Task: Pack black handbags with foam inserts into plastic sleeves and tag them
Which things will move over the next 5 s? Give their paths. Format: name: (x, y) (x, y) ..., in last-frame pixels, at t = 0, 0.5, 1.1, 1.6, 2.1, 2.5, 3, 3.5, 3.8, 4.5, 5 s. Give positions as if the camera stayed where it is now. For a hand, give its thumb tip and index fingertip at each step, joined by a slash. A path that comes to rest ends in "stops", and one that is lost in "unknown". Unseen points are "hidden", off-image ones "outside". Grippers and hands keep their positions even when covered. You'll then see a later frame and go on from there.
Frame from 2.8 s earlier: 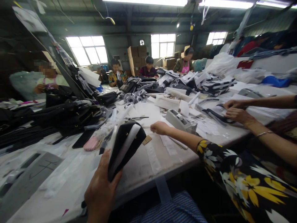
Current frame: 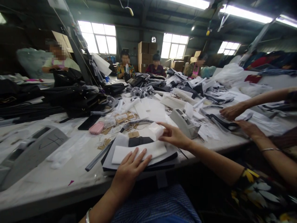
translucent wrapping strip: (157, 131) (161, 159) (164, 163) (166, 164) (165, 167) (165, 163) (162, 162) (164, 188) (167, 188) (163, 165) (162, 163)
left hand: (140, 164)/(151, 156) (148, 169)/(152, 157) (155, 169)/(158, 158) (154, 170)/(163, 162) (155, 169)/(162, 160) (154, 169)/(162, 160) (153, 168)/(161, 157) (154, 168)/(161, 157) (154, 168)/(160, 159) (154, 168)/(160, 157) (154, 169)/(162, 160)
right hand: (159, 140)/(156, 123) (166, 157)/(159, 157) (172, 168)/(163, 165) (179, 165)/(169, 165) (152, 147)/(154, 143) (178, 155)/(173, 150) (164, 179)/(159, 180) (175, 206)/(169, 205) (175, 173)/(171, 164) (172, 177)/(168, 178) (172, 174)/(166, 176)

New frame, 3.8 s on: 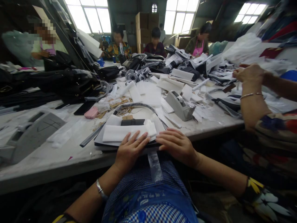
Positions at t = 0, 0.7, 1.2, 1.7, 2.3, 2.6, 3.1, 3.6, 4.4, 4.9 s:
translucent wrapping strip: (155, 162) (151, 144) (151, 142) (151, 144) (154, 142) (153, 155) (151, 137) (151, 137) (156, 156) (149, 130)
right hand: (161, 150)/(156, 141) (158, 153)/(153, 153) (159, 151)/(154, 152) (159, 155)/(155, 154) (153, 159)/(151, 159) (164, 180)/(157, 168) (157, 140)/(153, 139) (163, 155)/(155, 155) (153, 154)/(150, 153) (149, 133)/(152, 131)

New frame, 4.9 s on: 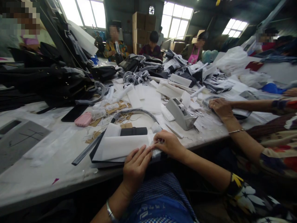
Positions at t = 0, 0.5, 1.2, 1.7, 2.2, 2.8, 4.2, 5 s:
left hand: (149, 157)/(153, 153) (149, 158)/(156, 151) (146, 159)/(155, 152) (145, 159)/(155, 152) (146, 159)/(155, 152) (149, 158)/(156, 152) (150, 158)/(155, 153) (120, 160)/(128, 148)
right hand: (152, 146)/(155, 144) (149, 142)/(152, 135) (181, 108)/(184, 112) (203, 112)/(203, 118) (199, 125)/(198, 127) (157, 148)/(159, 146) (147, 123)/(146, 122) (149, 149)/(143, 141)

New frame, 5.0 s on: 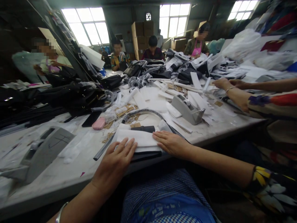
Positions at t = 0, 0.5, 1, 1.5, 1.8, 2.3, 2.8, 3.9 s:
black handbag with white foam padding: (141, 141) (142, 141) (141, 142) (140, 139) (140, 140) (140, 139) (129, 128) (132, 126)
translucent wrapping strip: (163, 138) (163, 142) (162, 141) (161, 138) (160, 139) (160, 137) (133, 120) (137, 117)
left hand: (131, 154)/(138, 144) (131, 156)/(136, 147) (134, 161)/(138, 149) (134, 159)/(137, 148) (134, 159)/(137, 147) (132, 158)/(136, 146) (118, 149)/(110, 138) (122, 147)/(114, 136)
right hand: (158, 144)/(151, 138) (154, 162)/(156, 170) (145, 168)/(143, 164) (149, 162)/(147, 159) (154, 160)/(153, 157) (155, 159)/(154, 157) (163, 131)/(158, 125) (144, 154)/(139, 137)

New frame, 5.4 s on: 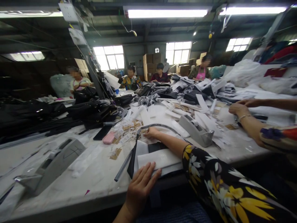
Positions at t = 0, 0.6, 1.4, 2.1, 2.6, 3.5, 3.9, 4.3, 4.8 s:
translucent wrapping strip: (155, 197) (141, 132) (149, 168) (149, 163) (148, 164) (155, 199) (156, 197) (151, 165) (149, 163)
left hand: (152, 178)/(161, 170) (152, 178)/(161, 169) (149, 177)/(150, 171) (147, 178)/(152, 168) (148, 178)/(153, 168) (146, 178)/(153, 169) (147, 179)/(153, 169) (146, 180)/(151, 173) (144, 179)/(151, 169)
right hand: (143, 134)/(146, 133) (140, 117)/(142, 117) (153, 175)/(149, 175) (149, 153)/(145, 149) (142, 148)/(141, 150) (156, 213)/(152, 213) (158, 209)/(151, 209) (151, 160)/(145, 162) (145, 160)/(147, 152)

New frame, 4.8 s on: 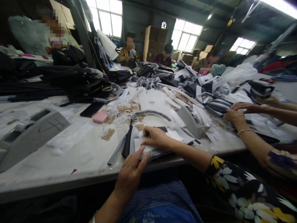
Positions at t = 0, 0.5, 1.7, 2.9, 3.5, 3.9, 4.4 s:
translucent wrapping strip: hidden hidden (181, 143) (181, 144) (178, 146) (177, 145) (176, 139)
translucent wrapping strip: (145, 147) (145, 146) (148, 146) (146, 148) (140, 143) (142, 148) (143, 146)
left hand: (141, 163)/(149, 154) (150, 166)/(152, 150) (149, 165)/(153, 150) (149, 165)/(149, 150) (145, 163)/(149, 150) (144, 162)/(148, 151) (142, 163)/(148, 151)
right hand: (142, 144)/(145, 137) (153, 130)/(154, 128) (218, 124)/(217, 127) (213, 135)/(215, 137) (146, 148)/(147, 148) (143, 145)/(141, 141) (141, 140)/(139, 130)

